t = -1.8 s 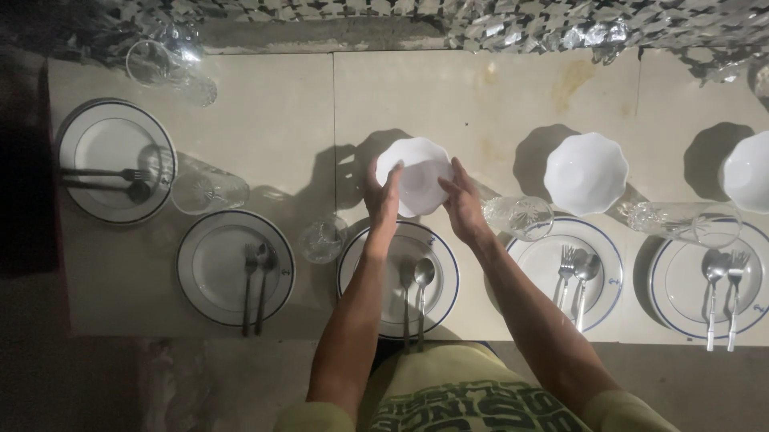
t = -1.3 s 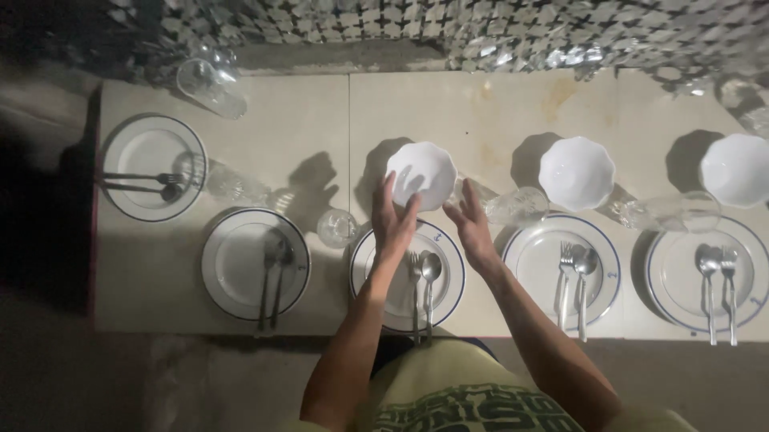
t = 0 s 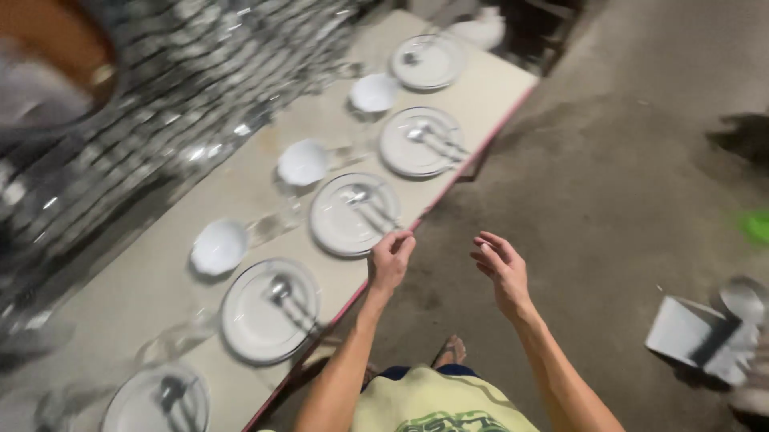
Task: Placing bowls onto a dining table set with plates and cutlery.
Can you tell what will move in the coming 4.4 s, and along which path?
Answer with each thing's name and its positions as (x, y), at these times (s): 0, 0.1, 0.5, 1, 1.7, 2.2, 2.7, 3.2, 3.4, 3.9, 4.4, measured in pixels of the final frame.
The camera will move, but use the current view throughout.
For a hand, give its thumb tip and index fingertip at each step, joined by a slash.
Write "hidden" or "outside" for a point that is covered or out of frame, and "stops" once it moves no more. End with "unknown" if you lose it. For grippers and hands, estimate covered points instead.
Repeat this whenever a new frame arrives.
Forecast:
left hand: (410, 238)/(409, 235) (444, 232)/(441, 228) (547, 214)/(544, 212) (558, 129)/(556, 131) (636, 36)/(632, 41) outside outside outside outside outside outside
right hand: (485, 245)/(482, 231) (520, 245)/(515, 232) (624, 249)/(619, 240) (657, 169)/(654, 167) (716, 72)/(711, 74) outside/(766, 17) outside outside outside outside outside

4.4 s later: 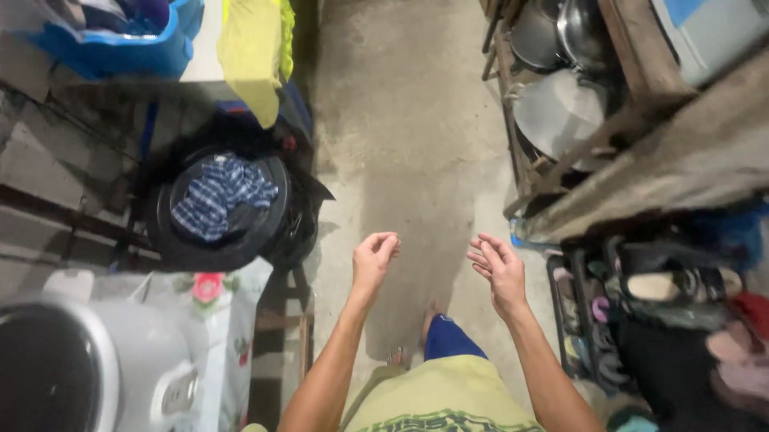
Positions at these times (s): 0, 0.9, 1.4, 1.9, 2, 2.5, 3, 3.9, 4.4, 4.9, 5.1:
left hand: (393, 238)/(396, 237) (372, 49)/(375, 53) outside outside outside outside outside outside outside outside outside
right hand: (486, 245)/(481, 237) (447, 29)/(444, 31) outside outside outside/(582, 5) outside/(657, 1) outside outside outside outside outside

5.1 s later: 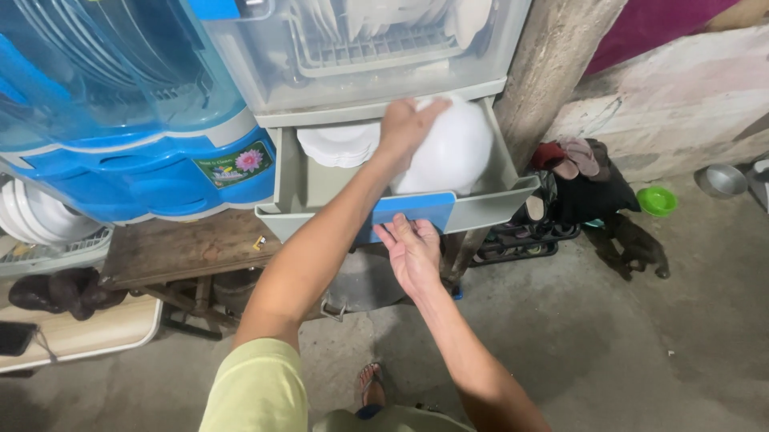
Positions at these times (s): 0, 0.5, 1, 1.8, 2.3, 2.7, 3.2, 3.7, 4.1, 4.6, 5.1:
white scalloped bowl: (446, 144) (418, 144) (364, 184) (549, 281) (725, 385) outside outside outside outside outside outside
gray plastic drawer with blue handle panel: (402, 214) (391, 185) (387, 132) (377, 140) hidden hidden hidden hidden hidden hidden hidden
left hand: (450, 109)/(441, 118) (373, 91)/(391, 93) (329, 152)/(336, 167) (520, 234)/(527, 229) (714, 327)/(725, 340) outside outside outside outside outside outside
right hand: (401, 215)/(399, 210) (387, 172)/(390, 167) (394, 128)/(387, 139) (575, 298)/(598, 280) (755, 417)/outside outside outside outside outside outside outside

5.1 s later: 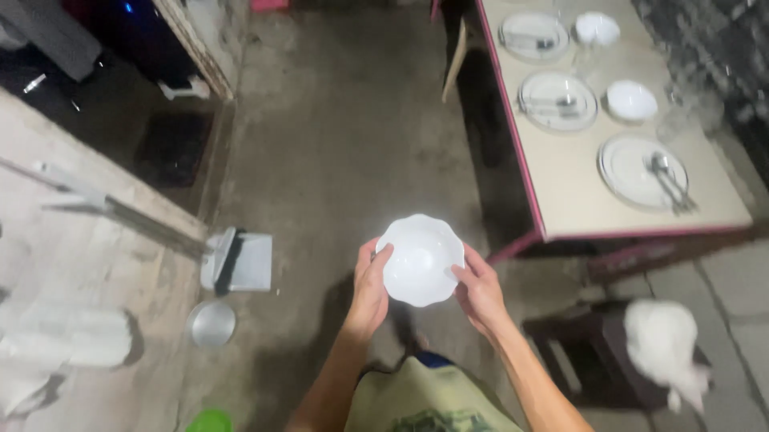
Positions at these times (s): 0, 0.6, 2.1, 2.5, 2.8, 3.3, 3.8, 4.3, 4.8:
white scalloped bowl: (419, 259) (396, 99) outside outside outside outside outside outside outside
left hand: (387, 245)/(386, 236) (371, 89)/(374, 97) outside outside outside outside outside outside outside
right hand: (453, 265)/(450, 239) (422, 109)/(420, 99) outside outside outside outside outside outside outside

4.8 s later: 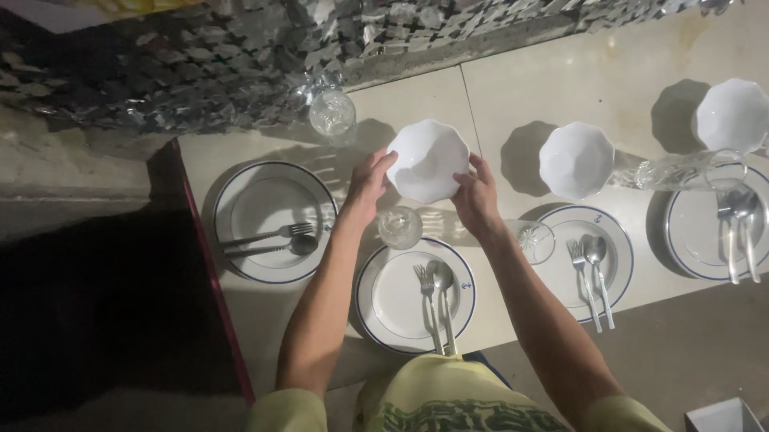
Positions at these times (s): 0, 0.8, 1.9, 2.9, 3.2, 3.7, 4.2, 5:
white scalloped bowl: (428, 161) (436, 179) (448, 200) stops
left hand: (393, 155)/(389, 147) (401, 174)/(400, 171) (496, 339)/(480, 306) (522, 380)/(503, 348) (528, 377)/(492, 333) (531, 374)/(492, 332) (533, 380)/(494, 337) (534, 387)/(493, 341)
right hand: (457, 174)/(463, 151) (461, 190)/(468, 168) (661, 334)/(655, 285) (660, 362)/(655, 323) (644, 367)/(644, 326) (645, 381)/(656, 332) (639, 378)/(653, 329) (634, 377)/(647, 327)

